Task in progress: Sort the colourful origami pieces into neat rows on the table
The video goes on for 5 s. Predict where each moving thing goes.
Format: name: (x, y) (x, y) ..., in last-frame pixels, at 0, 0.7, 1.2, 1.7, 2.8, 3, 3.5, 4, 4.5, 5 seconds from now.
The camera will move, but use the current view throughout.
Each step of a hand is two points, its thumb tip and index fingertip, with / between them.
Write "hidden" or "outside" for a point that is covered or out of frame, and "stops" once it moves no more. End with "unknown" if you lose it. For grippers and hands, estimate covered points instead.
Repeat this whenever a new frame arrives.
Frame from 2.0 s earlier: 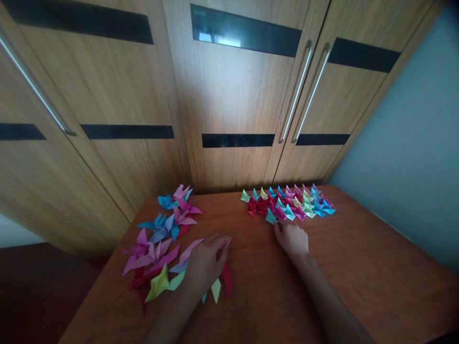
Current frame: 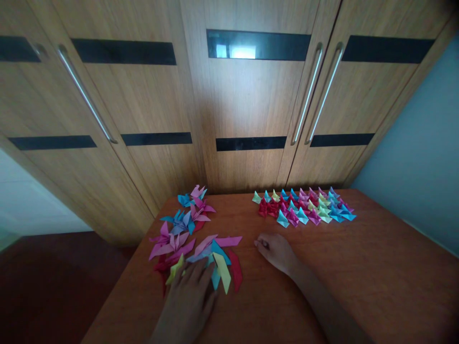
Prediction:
yellow origami boat: (176, 270) (176, 270) (187, 271) (214, 254) (274, 219) stops
bunch of flat folded paper strips: (215, 257) (219, 249) (219, 249) (219, 249) (219, 249) (219, 249) (219, 249) (219, 249) (231, 255) (216, 252)
flat red folded paper strip: (236, 269) (236, 269) (236, 269) (236, 269) (236, 269) (236, 269) (236, 269) (236, 269) (236, 269) (236, 255)
left hand: (209, 289)/(217, 266) (169, 280)/(171, 269) (173, 286)/(181, 283) (204, 274)/(209, 270) (274, 225)/(271, 229) (273, 223)/(271, 227) (274, 225)/(273, 227) (274, 226)/(275, 228) (225, 247)/(230, 237) (216, 258)/(221, 243)
right hand: (257, 242)/(261, 250) (257, 243)/(261, 250) (258, 242)/(260, 249) (259, 242)/(260, 249) (266, 252)/(266, 257) (266, 252)/(266, 257) (266, 252)/(266, 258) (266, 252)/(266, 257) (256, 262)/(255, 245) (234, 274)/(233, 239)

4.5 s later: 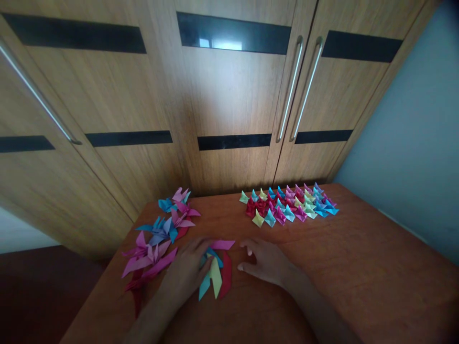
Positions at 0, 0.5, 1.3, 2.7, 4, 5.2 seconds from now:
red origami crane: (136, 289) (136, 289) (136, 289) (132, 296) (227, 253) (230, 260)
bunch of flat folded paper strips: (212, 268) (197, 266) (199, 257) (193, 254) stops
flat red folded paper strip: (226, 274) (218, 265) (217, 269) (223, 259) hidden hidden
left hand: (209, 256)/(215, 243) (199, 269)/(206, 251) (201, 274)/(208, 253) (115, 319)/(121, 301) (223, 250)/(224, 253) (220, 256)/(215, 263)
right hand: (242, 269)/(241, 249) (219, 285)/(219, 245) (225, 264)/(223, 252) (235, 253)/(227, 243) (234, 248)/(234, 243) (240, 252)/(235, 241)

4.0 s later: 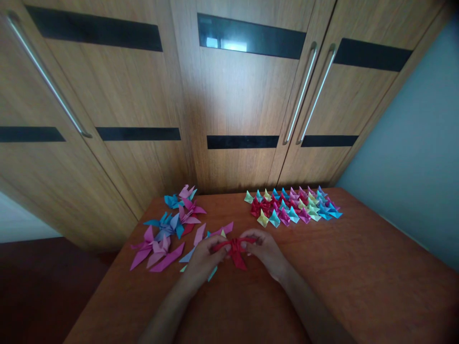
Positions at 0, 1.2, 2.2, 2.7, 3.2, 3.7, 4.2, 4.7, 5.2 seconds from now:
red origami crane: (235, 249) (239, 256) (265, 234) stops
left hand: (231, 247)/(232, 250) (229, 251)/(224, 259) (223, 238)/(227, 248) (222, 238)/(226, 248) (224, 239)/(227, 248) (223, 239)/(227, 248) (224, 239)/(227, 247) (223, 239)/(226, 247) (218, 235)/(221, 244)
right hand: (242, 245)/(242, 240) (249, 249)/(244, 238) (271, 237)/(275, 240) (273, 235)/(277, 236) (272, 235)/(276, 236) (274, 237)/(277, 241) (274, 237)/(277, 241) (275, 238)/(279, 241) (277, 236)/(282, 239)

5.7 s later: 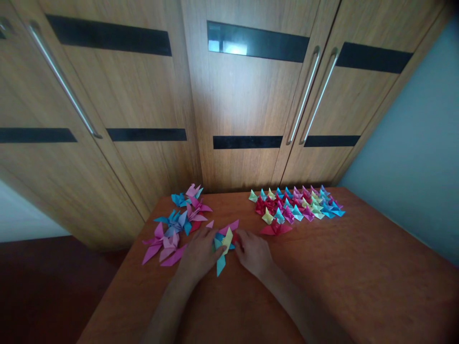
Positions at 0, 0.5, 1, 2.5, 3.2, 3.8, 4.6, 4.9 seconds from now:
light pink origami crane: (170, 245) (171, 243) (172, 242) (238, 245) (241, 241) (237, 235) (233, 230) (238, 234)
flat red folded paper strip: (241, 248) (238, 244) (241, 242) hidden hidden (241, 236) stops
left hand: (223, 246)/(222, 233) (195, 225)/(196, 217) (168, 249)/(161, 261) (235, 244)/(236, 252) (235, 239)/(235, 247) (228, 235)/(229, 241) (225, 233)/(225, 239) (233, 237)/(233, 243)
right hand: (239, 243)/(237, 238) (245, 243)/(236, 236) (246, 243)/(240, 229) (244, 242)/(244, 239) (252, 236)/(250, 232) (253, 231)/(251, 231) (260, 227)/(256, 228) (245, 243)/(243, 242)

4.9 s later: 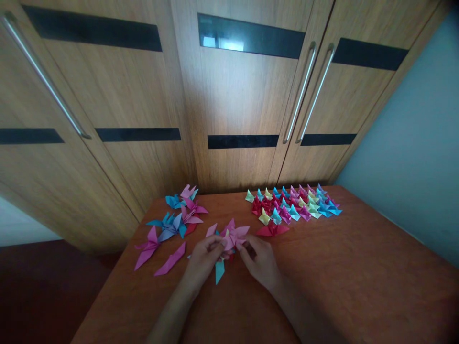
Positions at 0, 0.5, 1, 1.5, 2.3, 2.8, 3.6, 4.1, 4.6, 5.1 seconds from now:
light pink origami crane: (234, 237) (265, 226) (295, 224) (293, 228) (294, 233) stops
right hand: (241, 246)/(238, 244) (272, 231)/(273, 238) (302, 229)/(305, 232) (299, 232)/(302, 234) (305, 230)/(308, 230) (286, 210)/(289, 210) (287, 210)/(289, 212) (287, 210)/(291, 213) (286, 210)/(290, 212) (298, 214)/(303, 219)

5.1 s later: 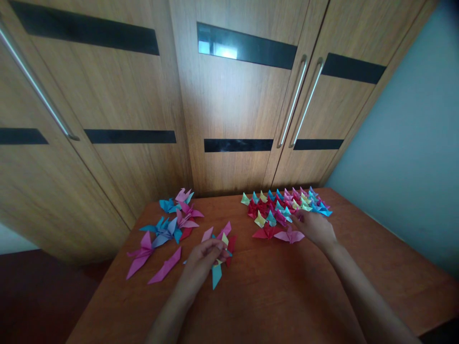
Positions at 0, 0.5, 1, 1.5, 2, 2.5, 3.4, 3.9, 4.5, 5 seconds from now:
magenta origami crane: (142, 252) (142, 252) (142, 252) (142, 252) (142, 252) (143, 249) (169, 251) (240, 244) (236, 252) (237, 258)
left hand: (225, 244)/(226, 249) (225, 243)/(227, 250) (226, 244)/(229, 250) (226, 244)/(228, 250) (224, 244)/(226, 249) (146, 243)/(144, 238) (164, 255)/(165, 246) (228, 244)/(227, 227) (229, 254)/(233, 254) (233, 259)/(234, 264)
right hand: (292, 217)/(297, 222) (298, 239)/(301, 244) (299, 234)/(299, 237) (296, 234)/(298, 236) (291, 233)/(290, 234) (248, 249)/(250, 256) (244, 251)/(244, 257) (243, 242)/(239, 241) (242, 252)/(240, 255) (240, 259)/(238, 260)

